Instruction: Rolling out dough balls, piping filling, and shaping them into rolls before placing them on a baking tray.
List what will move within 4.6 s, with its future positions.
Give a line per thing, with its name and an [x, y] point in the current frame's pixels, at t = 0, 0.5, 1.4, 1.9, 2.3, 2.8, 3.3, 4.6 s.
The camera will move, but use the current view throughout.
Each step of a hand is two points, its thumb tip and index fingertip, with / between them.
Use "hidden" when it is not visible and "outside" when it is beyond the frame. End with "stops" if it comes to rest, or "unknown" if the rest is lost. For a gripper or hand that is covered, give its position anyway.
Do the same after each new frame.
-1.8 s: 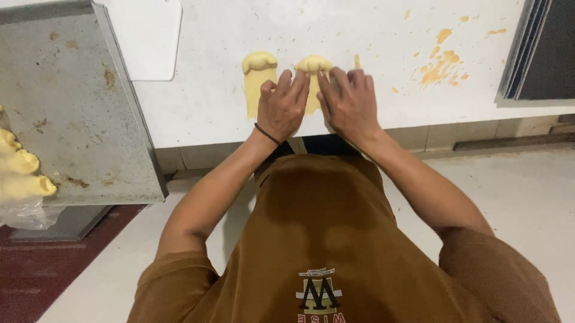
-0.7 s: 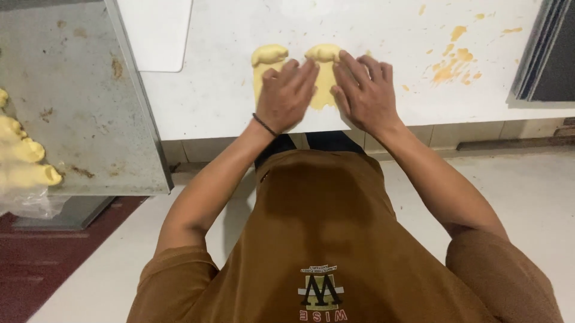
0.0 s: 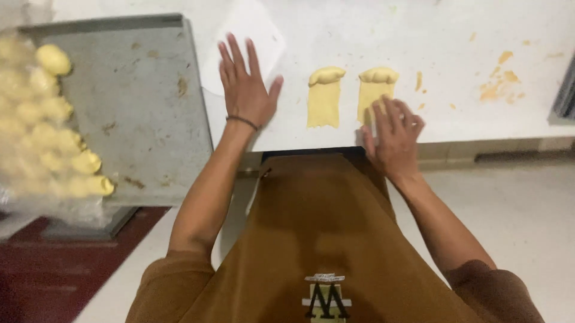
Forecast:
yellow filled dough piece: [324, 95] [324, 95] [324, 95] [325, 76] [327, 76] [323, 88] stops
white plastic dough scraper: [244, 49] [234, 53] [243, 96] [243, 96] [243, 96] [250, 101] [271, 114] [308, 85]
left hand: [278, 71]/[243, 37] [253, 76]/[257, 31] [309, 80]/[305, 68] [319, 84]/[320, 78] [318, 96]/[318, 82] [257, 119]/[257, 86] [280, 151]/[264, 97] [316, 119]/[312, 122]
right hand: [365, 123]/[373, 104] [339, 117]/[338, 105] [339, 87]/[338, 81] [326, 99]/[328, 81] [325, 103]/[329, 84] [321, 113]/[333, 89] [327, 155]/[336, 159] [308, 159]/[310, 121]

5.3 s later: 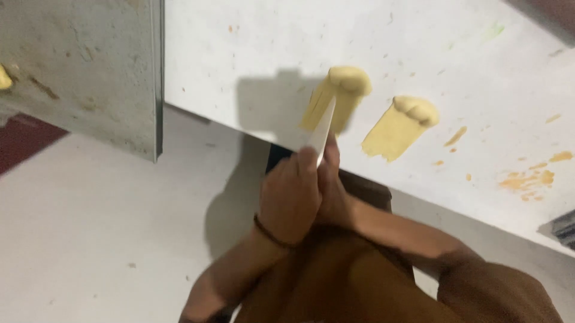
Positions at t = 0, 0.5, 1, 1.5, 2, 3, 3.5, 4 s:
white plastic dough scraper: [323, 130] [335, 131] [335, 164] [357, 160] [370, 153] [391, 157] [391, 163] [340, 192]
left hand: [316, 162]/[313, 161] [329, 170]/[323, 164] [329, 194]/[325, 194] [349, 194]/[344, 189] [373, 187]/[361, 183] [384, 184]/[385, 197] [378, 200]/[383, 198] [342, 231]/[318, 213]
right hand: [300, 178]/[309, 156] [303, 194]/[311, 173] [311, 205]/[324, 190] [322, 184]/[338, 184] [330, 190]/[341, 182] [342, 211]/[345, 193] [345, 203]/[342, 195] [350, 247]/[373, 215]

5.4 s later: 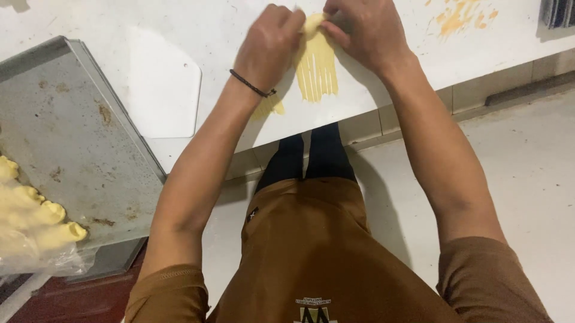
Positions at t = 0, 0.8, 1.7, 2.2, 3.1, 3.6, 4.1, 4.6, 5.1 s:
yellow filled dough piece: [315, 49] [312, 56] [318, 88] [321, 102] [503, 12] outside outside outside outside
left hand: [295, 30]/[296, 27] [298, 44]/[295, 52] [300, 96]/[298, 97] [305, 111]/[298, 99] [525, 28]/[528, 3] outside outside outside [222, 86]/[213, 75]
right hand: [324, 22]/[336, 19] [322, 41]/[325, 33] [331, 93]/[339, 86] [333, 108]/[339, 92] outside outside outside outside [304, 63]/[305, 52]

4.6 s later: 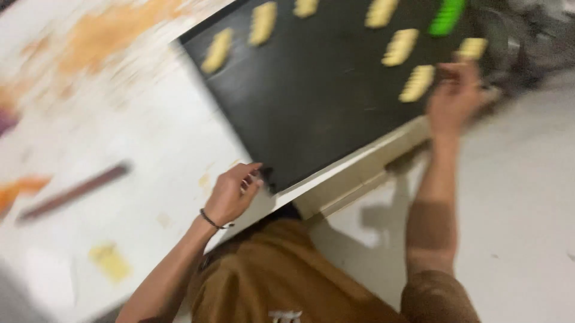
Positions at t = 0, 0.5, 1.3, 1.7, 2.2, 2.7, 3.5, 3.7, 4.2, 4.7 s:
yellow filled dough piece: [110, 262] [110, 262] [112, 247] [107, 254] [119, 259] [118, 268] [126, 281] [176, 233] [337, 41] [349, 17]
left hand: [259, 181]/[261, 166] [90, 260]/[82, 255] [102, 242]/[95, 247] [102, 255]/[97, 253] [110, 263]/[108, 264] [112, 275]/[109, 273] [121, 287]/[106, 271] [174, 240]/[151, 215] [328, 58]/[321, 27] [344, 36]/outside
right hand: [442, 83]/[439, 65] [133, 240]/[132, 233] [118, 234]/[113, 233] [116, 247]/[106, 248] [130, 255]/[131, 253] [127, 267]/[132, 261] [139, 280]/[120, 267] [186, 237]/[170, 203] [346, 33]/[334, 0] [354, 27]/outside

